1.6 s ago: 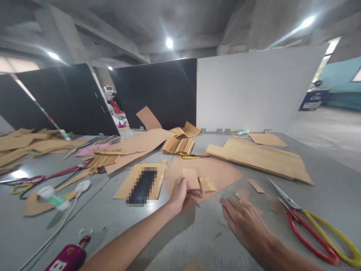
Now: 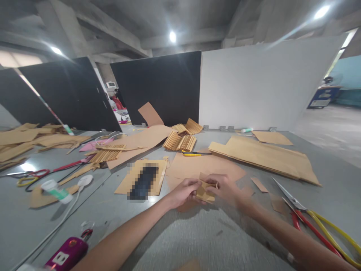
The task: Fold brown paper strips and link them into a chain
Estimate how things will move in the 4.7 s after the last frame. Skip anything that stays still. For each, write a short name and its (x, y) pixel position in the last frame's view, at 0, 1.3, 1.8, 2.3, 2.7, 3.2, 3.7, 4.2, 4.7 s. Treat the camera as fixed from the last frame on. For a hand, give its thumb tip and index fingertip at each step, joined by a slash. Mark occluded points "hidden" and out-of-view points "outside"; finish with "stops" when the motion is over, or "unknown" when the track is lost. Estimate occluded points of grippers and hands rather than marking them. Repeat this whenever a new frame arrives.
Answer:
pinkish-brown paper strip: (202, 183) (201, 195) (206, 173) (205, 174) (205, 175) (207, 177) (209, 180) (206, 182) (207, 182)
yellowish-brown paper strip: (205, 193) (206, 185) (208, 186) (206, 187) (206, 188) (207, 189) (210, 194) stops
left hand: (204, 183)/(209, 187) (204, 184)/(203, 173) (207, 190)/(209, 188) (208, 192)/(209, 186) (207, 192)/(209, 183) (209, 193)/(210, 183) (212, 197)/(215, 186) stops
right hand: (208, 187)/(205, 189) (209, 189)/(208, 191) (210, 190)/(210, 192) (210, 189)/(210, 191) (209, 191)/(209, 190) (213, 186)/(213, 174) (213, 187)/(210, 173) (213, 186)/(208, 181) (214, 186)/(207, 186)

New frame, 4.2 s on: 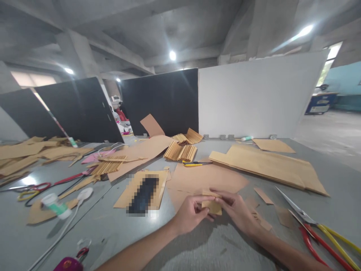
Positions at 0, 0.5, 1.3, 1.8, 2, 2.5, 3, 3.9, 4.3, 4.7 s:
pinkish-brown paper strip: (208, 193) (208, 194) hidden hidden hidden hidden hidden (197, 219) (195, 219) (193, 219)
yellowish-brown paper strip: (212, 205) (213, 206) (210, 210) (210, 209) (210, 210) (210, 214) (212, 210) (212, 211) (213, 213) (210, 203)
left hand: (215, 209)/(217, 197) (215, 210)/(218, 199) (208, 200)/(210, 205) (210, 200)/(211, 203) (210, 201)/(212, 201) (210, 203)/(211, 209) (210, 201)/(209, 208) (211, 201)/(212, 205) (213, 203)/(214, 207) (206, 193)/(206, 203)
right hand: (215, 197)/(209, 192) (215, 197)/(209, 198) (214, 200)/(212, 209) (213, 200)/(210, 207) (213, 201)/(207, 202) (213, 202)/(210, 211) (214, 198)/(213, 208) (212, 201)/(213, 207) (213, 200)/(212, 206) (224, 201)/(219, 191)

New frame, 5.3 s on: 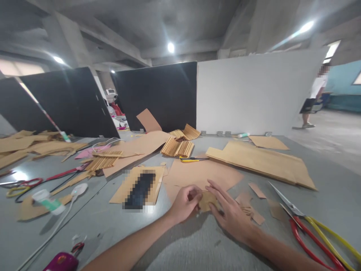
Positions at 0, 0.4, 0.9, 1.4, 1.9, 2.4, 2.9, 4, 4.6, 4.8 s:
yellowish-brown paper strip: (208, 201) (208, 200) (206, 203) (206, 205) (207, 207) (206, 209) (207, 209) (204, 196) (205, 200) (205, 201)
left hand: (206, 194)/(205, 198) (207, 197)/(205, 195) (206, 196)/(209, 197) (207, 196)/(210, 202) (208, 198)/(210, 205) (208, 199)/(210, 203) (207, 196)/(208, 204) (200, 187)/(202, 195) (204, 192)/(205, 195) (204, 193)/(206, 196)
right hand: (213, 202)/(206, 189) (213, 199)/(206, 190) (212, 201)/(206, 194) (212, 198)/(206, 197) (212, 199)/(209, 205) (211, 201)/(208, 205) (211, 200)/(207, 202) (218, 199)/(222, 180) (218, 199)/(220, 201) (215, 201)/(214, 199)

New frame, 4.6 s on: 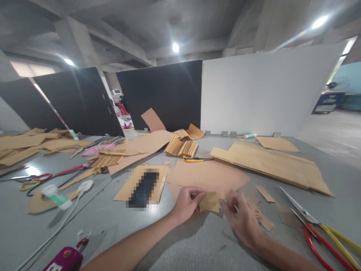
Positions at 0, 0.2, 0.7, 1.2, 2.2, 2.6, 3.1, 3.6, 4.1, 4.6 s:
yellowish-brown paper strip: (210, 202) (210, 202) (211, 203) (211, 204) (209, 203) (210, 208) (211, 214) (206, 196) (209, 204) (210, 204)
left hand: (208, 193)/(210, 196) (209, 194)/(211, 197) (213, 198)/(216, 196) (210, 195)/(214, 196) (209, 195)/(212, 199) (210, 197)/(214, 203) (213, 203)/(217, 207) (201, 186)/(205, 190) (208, 193)/(210, 197) (209, 196)/(209, 205)
right hand: (223, 201)/(225, 203) (220, 203)/(219, 201) (219, 199)/(216, 189) (218, 202)/(214, 191) (219, 218)/(224, 232) (217, 201)/(215, 197) (215, 205)/(219, 218) (216, 201)/(212, 198) (216, 199)/(216, 193) (216, 201)/(218, 207)

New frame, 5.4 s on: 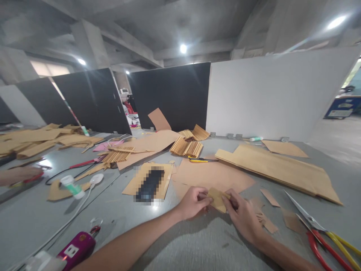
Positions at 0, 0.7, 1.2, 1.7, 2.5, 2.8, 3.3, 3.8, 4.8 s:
left hand: (218, 201)/(218, 202) (217, 200)/(218, 198) (217, 199)/(217, 201) (215, 196)/(215, 199) (217, 197)/(214, 200) (217, 197)/(214, 201) (217, 197)/(214, 200) (215, 195)/(216, 197) (215, 195)/(217, 194)
right hand: (222, 197)/(224, 205) (220, 197)/(222, 204) (220, 198)/(223, 205) (219, 199)/(218, 196) (217, 202)/(216, 193) (217, 202)/(216, 192) stops

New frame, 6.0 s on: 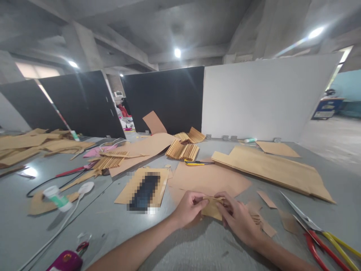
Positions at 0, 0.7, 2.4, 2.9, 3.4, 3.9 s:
yellowish-brown paper strip: (213, 209) (214, 218) (212, 209) (212, 209) (213, 210) (215, 211)
left hand: (211, 200)/(215, 204) (215, 205)/(210, 219) (209, 196)/(207, 211) (209, 197)/(208, 211) (211, 199)/(208, 214) (215, 203)/(217, 209)
right hand: (217, 203)/(215, 204) (217, 207)/(219, 217) unknown

